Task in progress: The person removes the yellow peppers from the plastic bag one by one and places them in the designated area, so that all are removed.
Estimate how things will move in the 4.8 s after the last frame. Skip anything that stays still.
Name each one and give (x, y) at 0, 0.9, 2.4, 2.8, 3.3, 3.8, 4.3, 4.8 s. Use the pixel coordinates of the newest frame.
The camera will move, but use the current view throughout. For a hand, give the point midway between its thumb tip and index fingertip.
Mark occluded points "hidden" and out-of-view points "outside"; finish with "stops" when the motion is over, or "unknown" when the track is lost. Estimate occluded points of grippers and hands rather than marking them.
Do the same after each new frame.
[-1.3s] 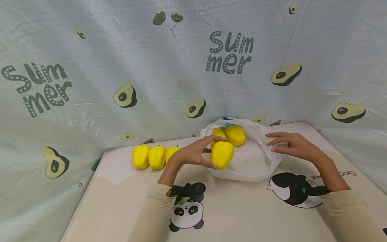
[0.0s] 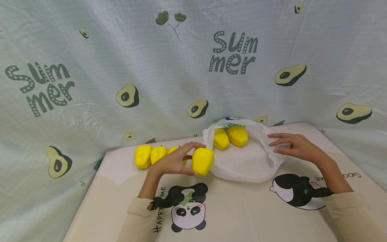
yellow bell pepper: (203, 161) (195, 165) (172, 171) (159, 173) (146, 176) (137, 178) (135, 178) (135, 180)
left hand: (199, 161) (192, 165) (168, 171) (156, 172) (144, 175) (135, 176) (131, 177) (130, 175)

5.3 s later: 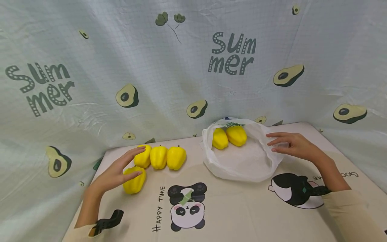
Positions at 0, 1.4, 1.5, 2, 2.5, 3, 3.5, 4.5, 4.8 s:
yellow bell pepper: (236, 136) (236, 136) (236, 136) (239, 136) (239, 136) (243, 137) (245, 135) (226, 133) (223, 133)
left hand: (142, 161) (237, 133) (238, 134) (239, 133) (240, 135) (244, 137) (246, 135) (228, 134) (225, 134)

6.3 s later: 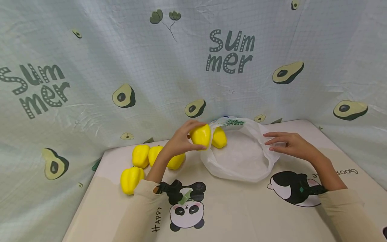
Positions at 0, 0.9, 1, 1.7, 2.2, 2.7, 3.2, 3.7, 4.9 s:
yellow bell pepper: (201, 136) (183, 145) (181, 146) (175, 150) (171, 156) (161, 159) (156, 167) (151, 179) (149, 179)
left hand: (204, 136) (186, 145) (184, 146) (178, 150) (174, 155) (165, 160) (159, 166) (152, 179) (175, 160)

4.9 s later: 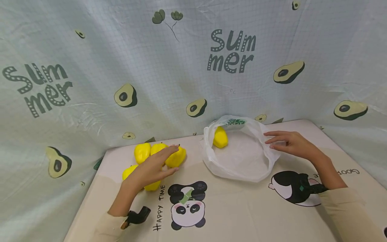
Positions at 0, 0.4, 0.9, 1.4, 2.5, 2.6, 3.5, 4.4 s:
yellow bell pepper: (220, 138) (220, 138) (220, 138) (221, 139) (230, 137) (230, 137) (234, 138) (226, 138)
left hand: (177, 159) (217, 142) (225, 134) (223, 135) (228, 137) (228, 136) (234, 136) (222, 138)

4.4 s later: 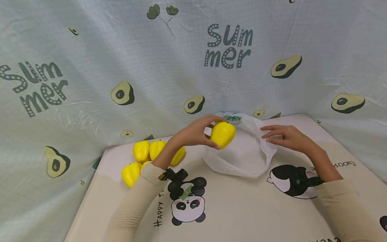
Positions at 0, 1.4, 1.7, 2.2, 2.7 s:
yellow bell pepper: (223, 135) (177, 162) (174, 165) (172, 172) (174, 174)
left hand: (220, 135) (174, 162) (172, 165) (169, 172) (172, 173)

